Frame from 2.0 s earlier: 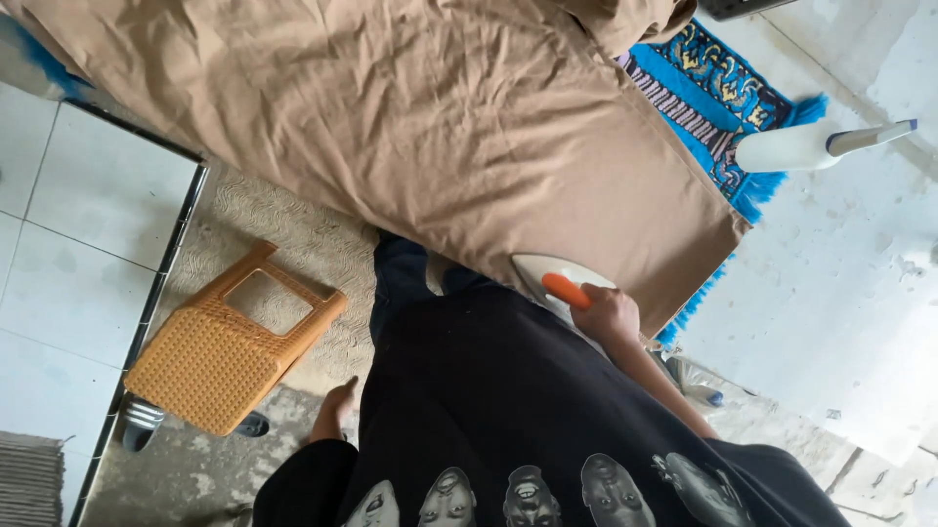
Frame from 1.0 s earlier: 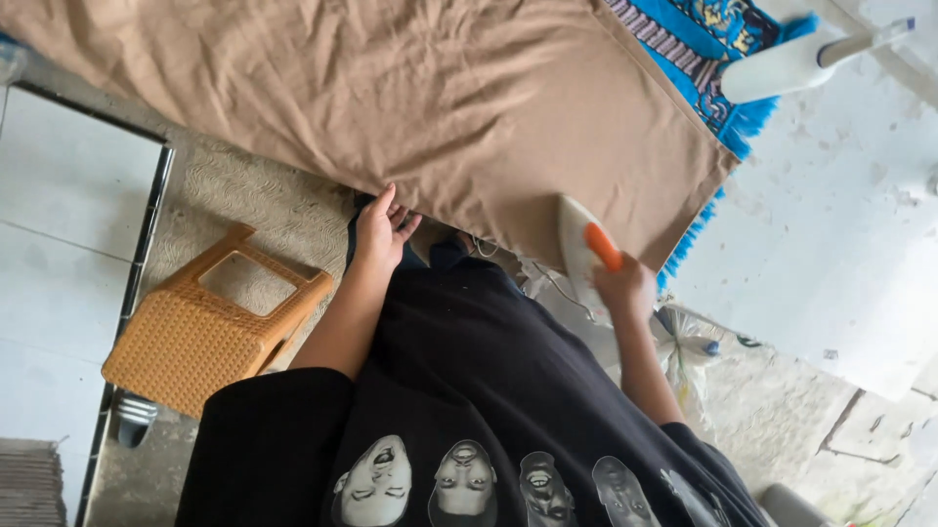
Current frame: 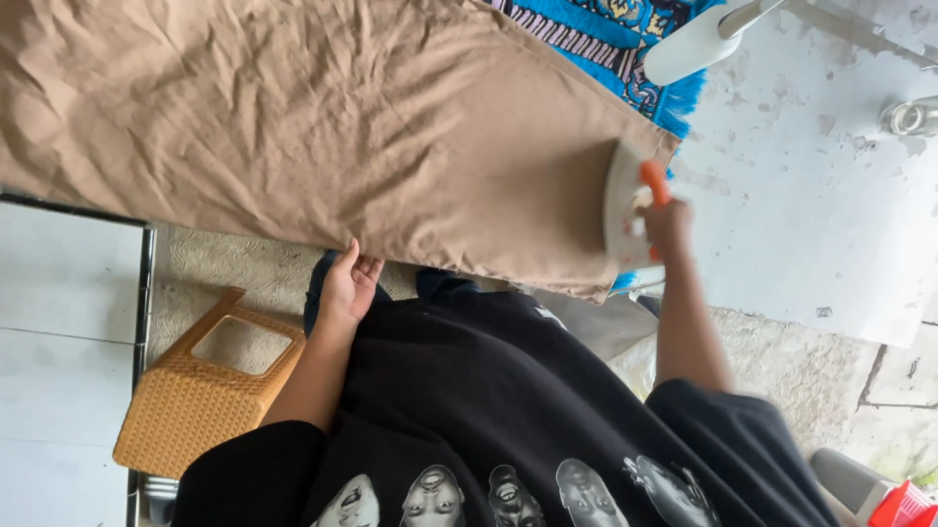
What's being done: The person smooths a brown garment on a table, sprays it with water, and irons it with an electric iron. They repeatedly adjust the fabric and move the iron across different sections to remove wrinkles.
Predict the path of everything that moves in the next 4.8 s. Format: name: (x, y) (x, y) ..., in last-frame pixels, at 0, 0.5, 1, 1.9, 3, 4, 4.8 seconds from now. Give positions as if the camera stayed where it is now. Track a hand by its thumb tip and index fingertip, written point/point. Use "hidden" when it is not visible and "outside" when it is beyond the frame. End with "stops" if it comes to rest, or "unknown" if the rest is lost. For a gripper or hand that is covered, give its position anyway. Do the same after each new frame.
white electric iron with orange handle: (639, 205) (659, 176) (603, 262) (430, 236) (496, 219) (419, 201) (421, 235)
brown trousers: (322, 132) (312, 114) (336, 124) (297, 109) (288, 107) (317, 110) (317, 110)
left hand: (357, 233)/(357, 242) (430, 248)/(425, 252) (452, 264)/(449, 267) (240, 194)/(247, 188) (18, 166)/(40, 163) outside (228, 143)/(224, 96)
right hand: (639, 209)/(664, 207) (669, 174)/(680, 175) (605, 258)/(623, 267) (430, 255)/(439, 233) (497, 230)/(507, 225) (414, 213)/(434, 214) (426, 261)/(436, 254)

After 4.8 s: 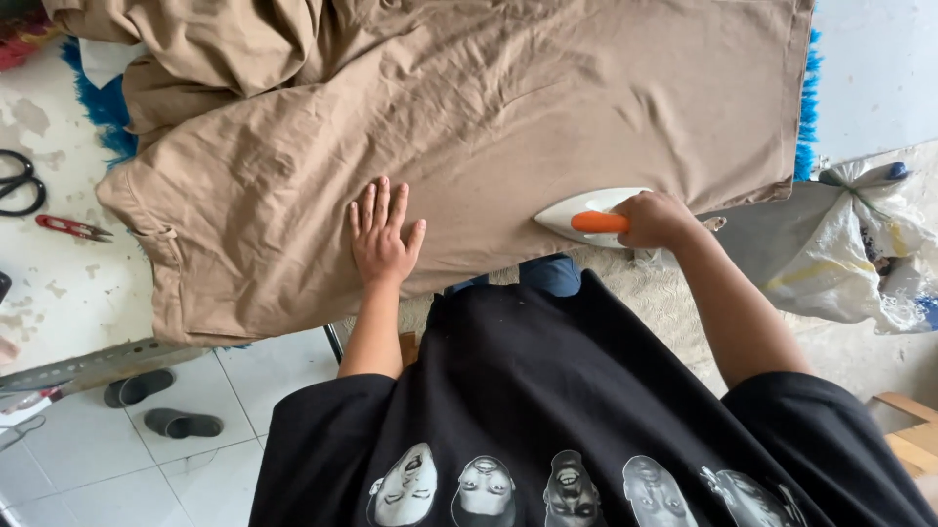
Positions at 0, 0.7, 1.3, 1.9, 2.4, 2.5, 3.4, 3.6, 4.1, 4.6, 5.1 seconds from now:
white electric iron with orange handle: (598, 218) (574, 170) (587, 150) (590, 121) (558, 181) (564, 143) (680, 119) (734, 130) (544, 160) (548, 62) (559, 48)
left hand: (423, 222)/(404, 187) (454, 227)/(446, 190) (442, 239)/(424, 200) (440, 240)/(416, 199) (441, 240)/(417, 197) (440, 241)/(417, 197) (442, 240)/(419, 197) (448, 235)/(421, 193) (442, 198)/(394, 172) stops
right hand: (617, 239)/(619, 228) (588, 179)/(590, 156) (603, 161)/(604, 144) (597, 132)/(604, 115) (575, 192)/(581, 177) (573, 150)/(582, 137) (694, 122)/(709, 110) (740, 130)/(770, 123) (559, 165)/(556, 152) (563, 71)/(562, 57) (575, 49)/(579, 28)

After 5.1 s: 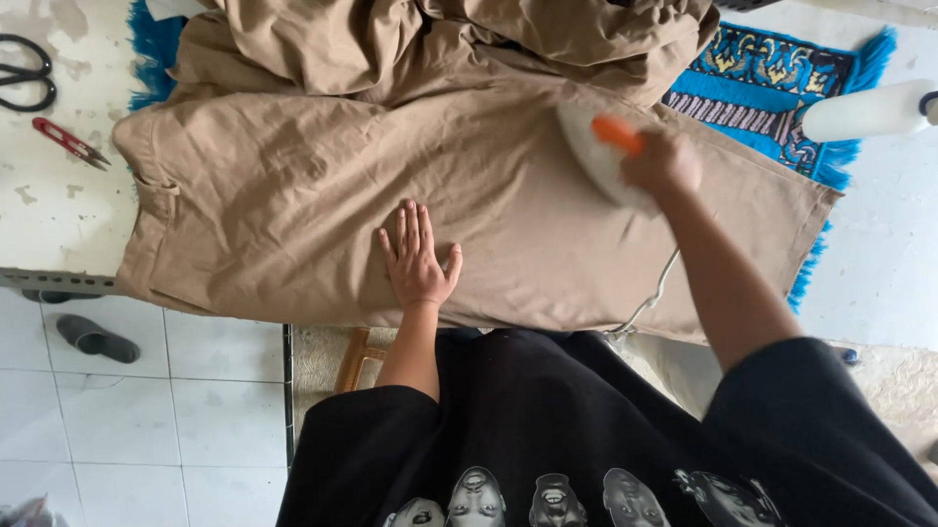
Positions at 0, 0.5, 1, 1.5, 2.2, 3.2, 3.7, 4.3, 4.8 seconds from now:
white electric iron with orange handle: (613, 154) (601, 308) (708, 164) (598, 312) (735, 316) (798, 238) (615, 262) (540, 156) (430, 287)
left hand: (457, 249)/(422, 208) (456, 251)/(422, 209) (455, 247)/(420, 207) (459, 249)/(426, 206) (461, 245)/(429, 202) (470, 242)/(429, 203) (457, 249)/(423, 208) (360, 314)/(359, 276) (318, 260)/(304, 219)
right hand: (627, 162)/(637, 144) (607, 334)/(613, 323) (720, 170)/(725, 153) (605, 331)/(614, 328) (739, 327)/(743, 336) (818, 251)/(817, 246) (621, 279)/(628, 267) (547, 161)/(559, 147) (424, 306)/(443, 294)

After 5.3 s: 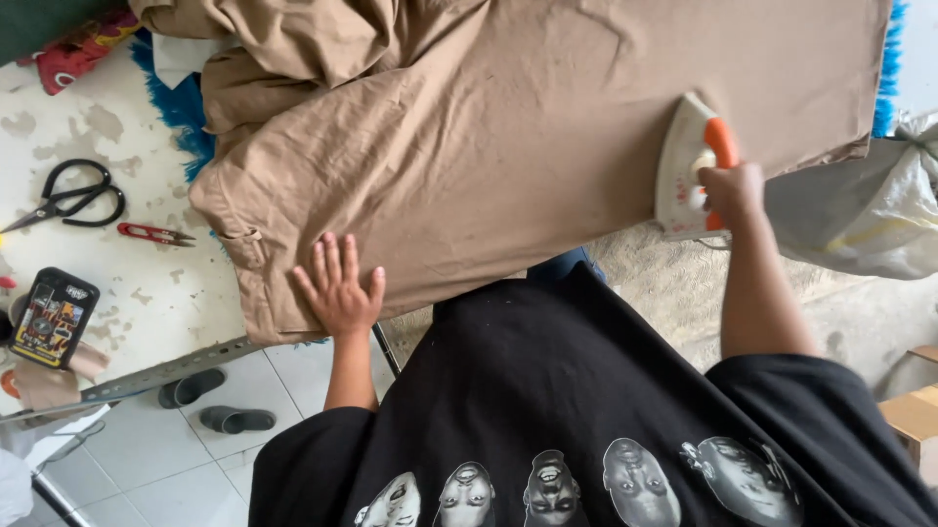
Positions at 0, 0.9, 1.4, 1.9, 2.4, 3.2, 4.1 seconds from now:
white electric iron with orange handle: (695, 168) (739, 149) (554, 219) (592, 64) (463, 209) (558, 179) (427, 268)
brown trousers: (520, 139) (515, 152) (512, 139) (510, 141) (520, 142) (523, 141) (507, 153)
left hand: (379, 268)/(348, 234) (248, 301)/(257, 330) (258, 301)/(252, 330) (255, 309)/(260, 330) (250, 312)/(255, 328) (261, 325)/(254, 337) (276, 337)/(279, 336)
right hand: (707, 179)/(710, 180) (751, 153)/(765, 146) (530, 215)/(570, 225) (613, 63)/(618, 49) (474, 229)/(486, 213) (570, 194)/(570, 175) (436, 278)/(433, 264)

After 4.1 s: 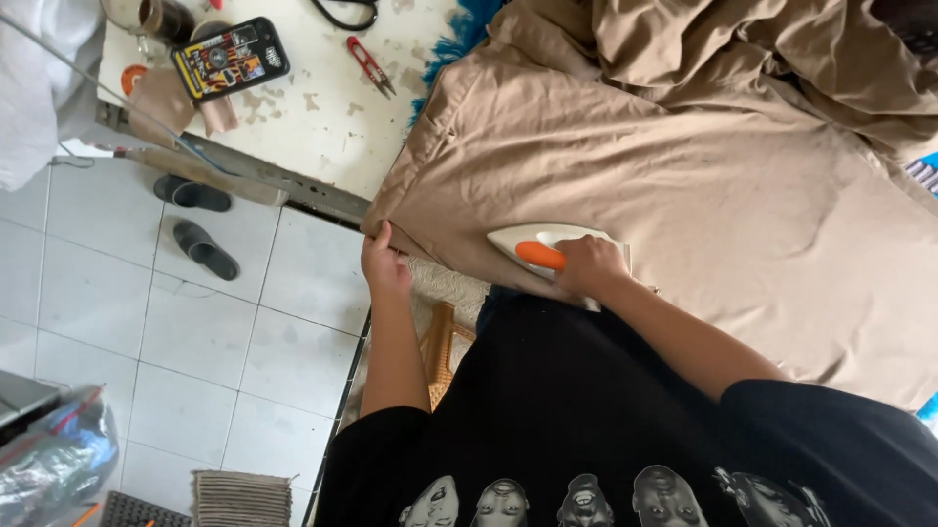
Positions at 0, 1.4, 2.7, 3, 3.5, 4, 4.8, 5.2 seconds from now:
white electric iron with orange handle: (554, 258) (600, 262) (849, 313) (923, 342) (743, 244) (702, 204) (680, 226) (710, 183)
brown trousers: (660, 220) (671, 219) (637, 211) (642, 206) (646, 200) (654, 218) stops
left hand: (387, 216)/(381, 217) (446, 243)/(433, 242) (573, 309)/(553, 308) (693, 326)/(700, 294) (680, 314)/(698, 287) (585, 145)/(596, 106) (553, 207)/(547, 167) (545, 210)/(542, 167)
right hand: (559, 271)/(557, 258) (602, 283)/(608, 268) (866, 328)/(866, 319) (937, 354)/(936, 354) (758, 260)/(768, 240) (723, 218)/(722, 199) (694, 242)/(697, 226) (723, 202)/(728, 186)

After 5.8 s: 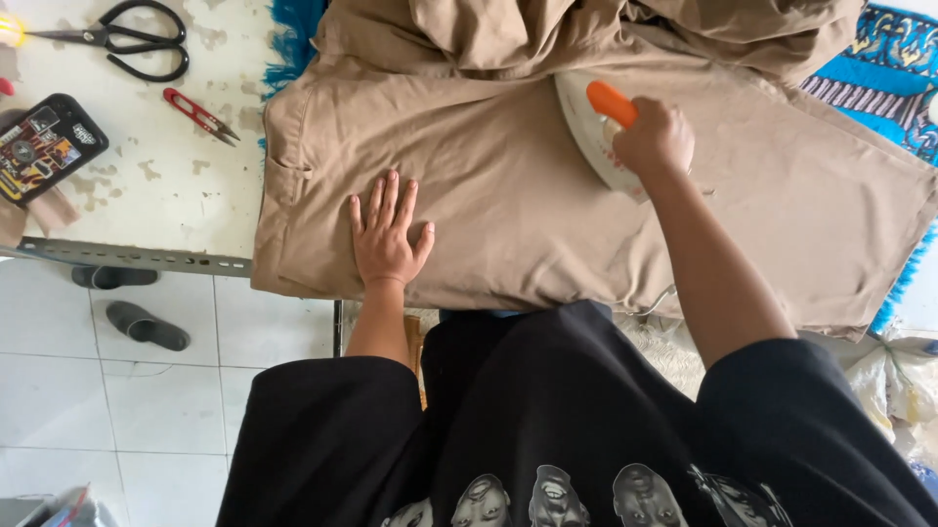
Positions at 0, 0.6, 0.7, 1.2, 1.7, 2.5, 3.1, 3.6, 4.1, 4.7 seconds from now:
white electric iron with orange handle: (608, 129) (614, 123) (619, 121) (592, 192) (580, 200) (606, 154) stops
right hand: (622, 140)/(627, 116) (632, 133)/(639, 115) (638, 126)/(641, 104) (610, 199)/(616, 188) (584, 208)/(605, 195) (606, 125)/(599, 118) (617, 129)/(614, 142) (618, 132)/(615, 123) (600, 131)/(599, 130) (686, 152)/(657, 179)

